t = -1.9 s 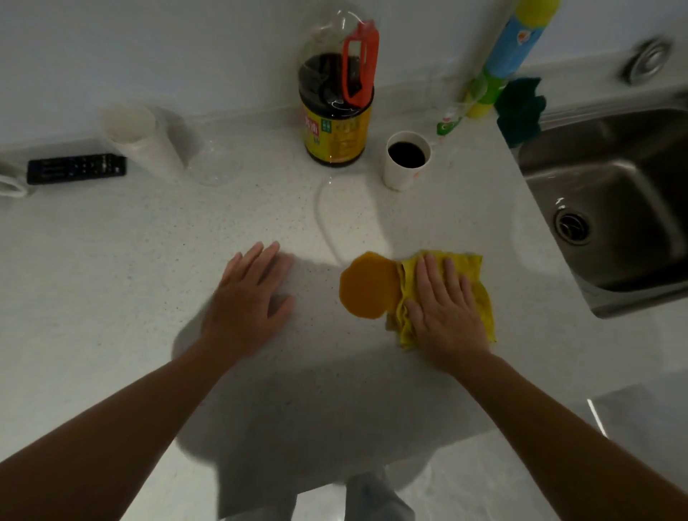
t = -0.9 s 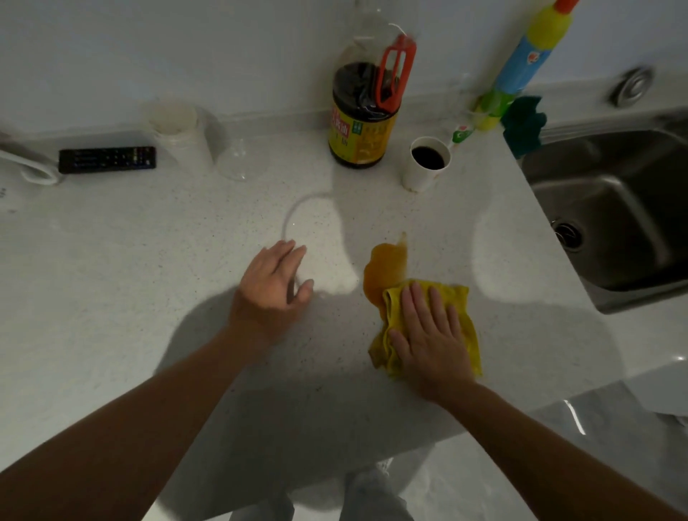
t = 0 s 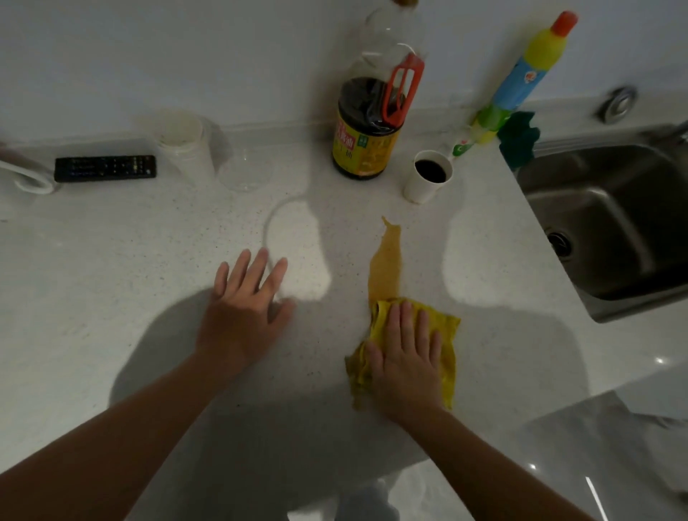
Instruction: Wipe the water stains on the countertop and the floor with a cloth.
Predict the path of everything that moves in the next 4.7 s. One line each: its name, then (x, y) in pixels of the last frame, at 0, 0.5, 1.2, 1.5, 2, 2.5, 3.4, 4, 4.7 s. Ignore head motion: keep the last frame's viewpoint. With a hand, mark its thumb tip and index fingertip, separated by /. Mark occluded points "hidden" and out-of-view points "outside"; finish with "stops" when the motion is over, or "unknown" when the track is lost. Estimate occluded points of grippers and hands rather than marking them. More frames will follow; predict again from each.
yellow cleaning cloth: (406, 351) (404, 242) (393, 243) (389, 226) (381, 222) (417, 351) (359, 397) (314, 333) (212, 442)
left hand: (288, 299)/(278, 260) (287, 300)/(277, 258) (288, 301)/(278, 260) (289, 303)/(278, 260) (288, 304)/(278, 262) (280, 311)/(275, 268) (246, 345)/(247, 303) (195, 365)/(194, 322) (15, 514)/(30, 464)
right hand: (370, 343)/(396, 310) (374, 251)/(378, 216) (363, 244)/(388, 215) (361, 223)/(389, 194) (354, 242)/(356, 199) (383, 378)/(390, 324) (306, 426)/(331, 365) (280, 366)/(284, 309) (165, 467)/(182, 425)

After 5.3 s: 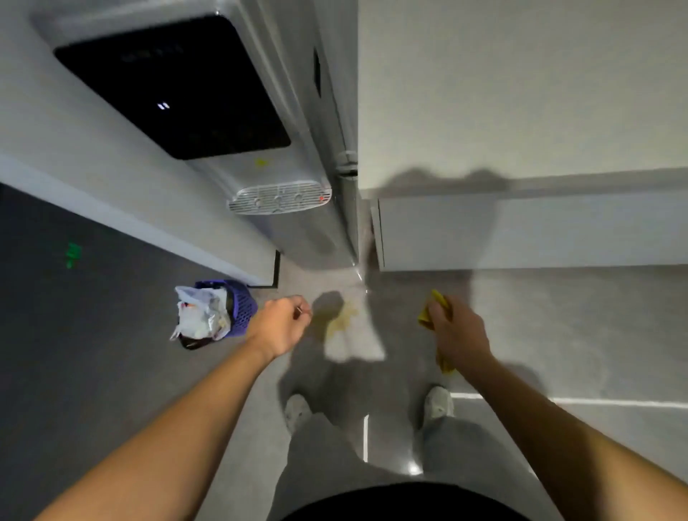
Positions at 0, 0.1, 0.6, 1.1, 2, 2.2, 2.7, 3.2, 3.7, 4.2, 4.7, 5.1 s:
yellow cleaning cloth: (439, 324) (399, 342) (327, 337) (363, 335) (356, 329) (353, 316) (349, 342) (339, 315) (329, 330) (331, 319) (317, 343) (313, 346)
left hand: (305, 317)/(310, 321) (279, 337)/(283, 341) (263, 337)/(266, 336) (299, 333)/(297, 317) (301, 344)/(299, 317) (301, 343)/(295, 316) (300, 343)/(294, 315) (299, 344)/(294, 316) (294, 344)/(288, 317) (287, 346)/(275, 322) (285, 342)/(279, 329) (311, 346)/(306, 349)
right hand: (432, 304)/(432, 315) (393, 320)/(394, 332) (323, 333)/(331, 337) (355, 335)/(359, 332) (342, 341)/(351, 319) (339, 327)/(350, 303) (334, 357)/(342, 335) (329, 330)/(329, 305) (311, 333)/(329, 314) (324, 335)/(321, 311) (303, 343)/(317, 329) (340, 352)/(352, 322)

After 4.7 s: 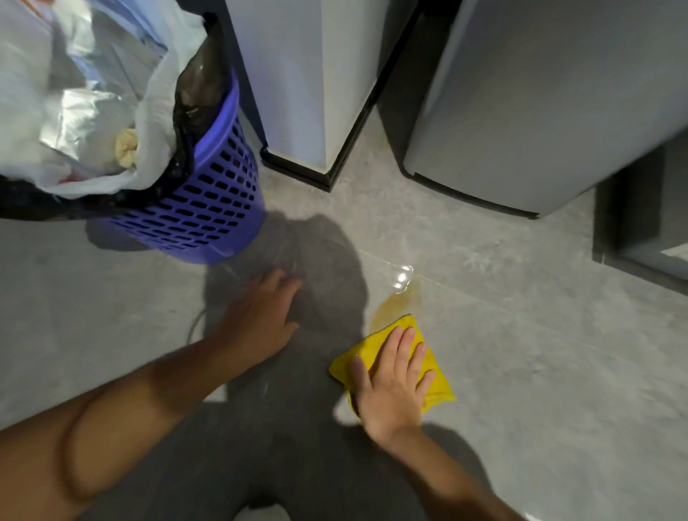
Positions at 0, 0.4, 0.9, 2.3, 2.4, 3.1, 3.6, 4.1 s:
yellow cleaning cloth: (391, 368) (383, 373) (348, 306) (414, 245) (443, 255) (404, 374) hidden hidden
left hand: (304, 327)/(300, 287) (382, 373)/(354, 372) (369, 326)/(364, 277) (432, 291)/(432, 233) (452, 300)/(459, 247) (394, 388)/(399, 368) unknown
right hand: (357, 354)/(398, 329) (462, 428)/(521, 353) (456, 424)/(513, 349) (488, 430)/(562, 366) (490, 431)/(557, 366) (513, 483)/(511, 476) unknown

